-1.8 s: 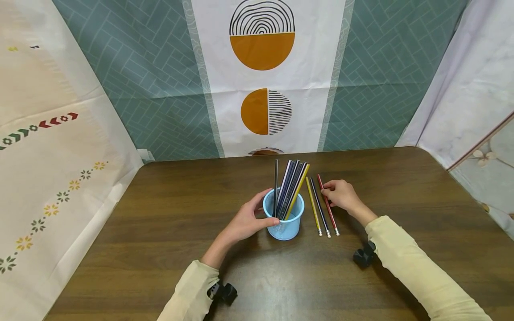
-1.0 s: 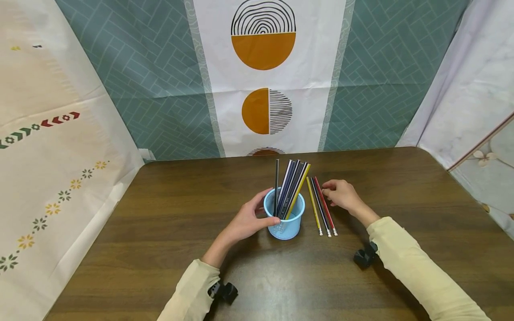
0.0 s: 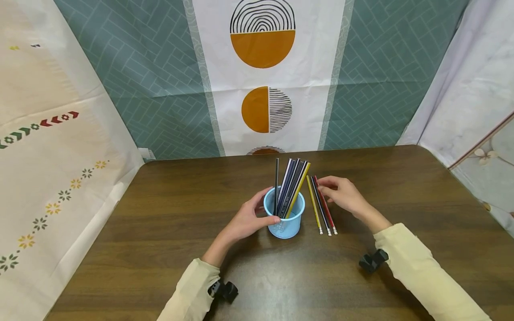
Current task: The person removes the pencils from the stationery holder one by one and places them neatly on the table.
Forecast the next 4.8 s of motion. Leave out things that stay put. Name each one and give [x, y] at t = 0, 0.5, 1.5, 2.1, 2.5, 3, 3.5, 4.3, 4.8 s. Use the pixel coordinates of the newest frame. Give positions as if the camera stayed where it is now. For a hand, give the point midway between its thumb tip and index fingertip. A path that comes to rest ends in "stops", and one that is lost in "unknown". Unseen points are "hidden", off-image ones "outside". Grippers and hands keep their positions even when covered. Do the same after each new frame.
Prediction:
yellow pencil: [298, 191] [298, 191] [298, 191] [299, 190] [300, 190] [304, 188] [310, 178] [317, 166] [321, 163]
right hand: [316, 186] [307, 188] [297, 186] [298, 187] [300, 188] [304, 181] [310, 171] [315, 155] [319, 151]

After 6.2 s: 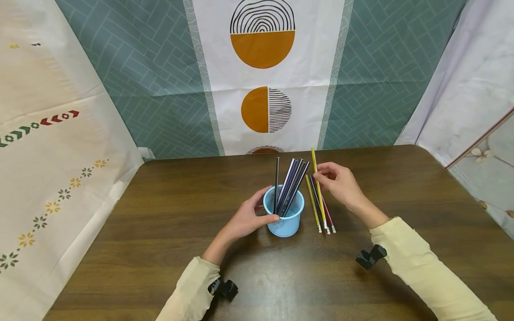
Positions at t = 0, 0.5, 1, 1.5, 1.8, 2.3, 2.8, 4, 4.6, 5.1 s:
yellow pencil: [320, 188] [318, 190] [321, 197] [324, 200] [328, 201] [329, 204] [329, 205] [328, 206] [330, 213] [330, 213]
right hand: [313, 173] [314, 176] [315, 181] [320, 182] [323, 184] [324, 187] [325, 188] [325, 189] [326, 187] [322, 184]

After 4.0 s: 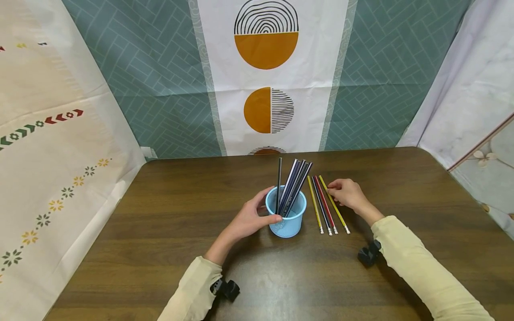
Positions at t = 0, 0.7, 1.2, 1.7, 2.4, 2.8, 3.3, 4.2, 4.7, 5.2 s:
right hand: [327, 190] [328, 188] [324, 185] [315, 185] [305, 187] [300, 187] [299, 186] [299, 186] [302, 185] [304, 181]

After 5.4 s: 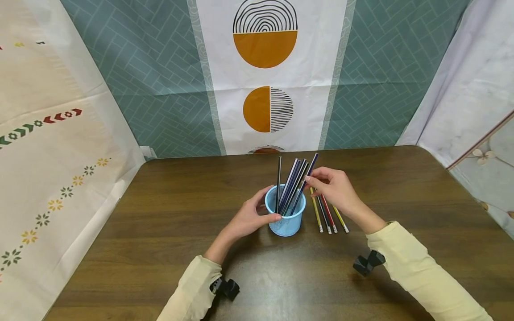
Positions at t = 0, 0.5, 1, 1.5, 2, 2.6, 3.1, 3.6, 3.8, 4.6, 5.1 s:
blue striped pencil: [304, 185] [306, 179] [311, 173] [320, 166] [324, 169] [326, 175] [329, 182] [333, 183] [337, 184] [343, 192] [344, 196]
right hand: [303, 180] [306, 171] [311, 162] [321, 154] [325, 155] [325, 163] [326, 169] [329, 169] [331, 170] [335, 177] [335, 183]

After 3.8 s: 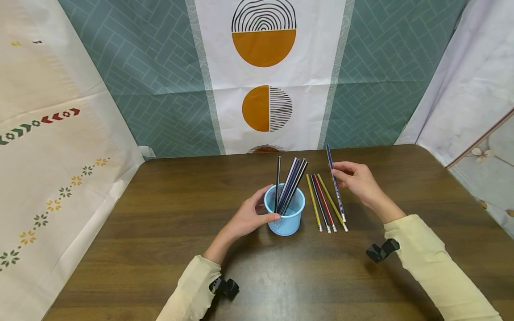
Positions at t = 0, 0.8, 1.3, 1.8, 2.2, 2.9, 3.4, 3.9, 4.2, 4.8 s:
blue striped pencil: [336, 184] [341, 192] [342, 195] [343, 197] [340, 206] stops
right hand: [330, 169] [334, 177] [335, 182] [335, 185] [335, 186] [334, 187] [330, 185] [319, 186] [311, 185] [299, 185]

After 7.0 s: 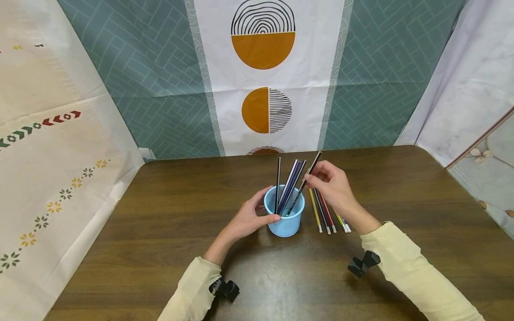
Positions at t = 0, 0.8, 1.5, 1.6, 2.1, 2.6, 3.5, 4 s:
black striped pencil: [304, 184] [312, 171] [320, 167] [321, 169] [326, 176] [329, 181] [335, 187] [337, 189]
right hand: [305, 176] [313, 161] [320, 153] [320, 155] [321, 161] [323, 164] [326, 169] [328, 172]

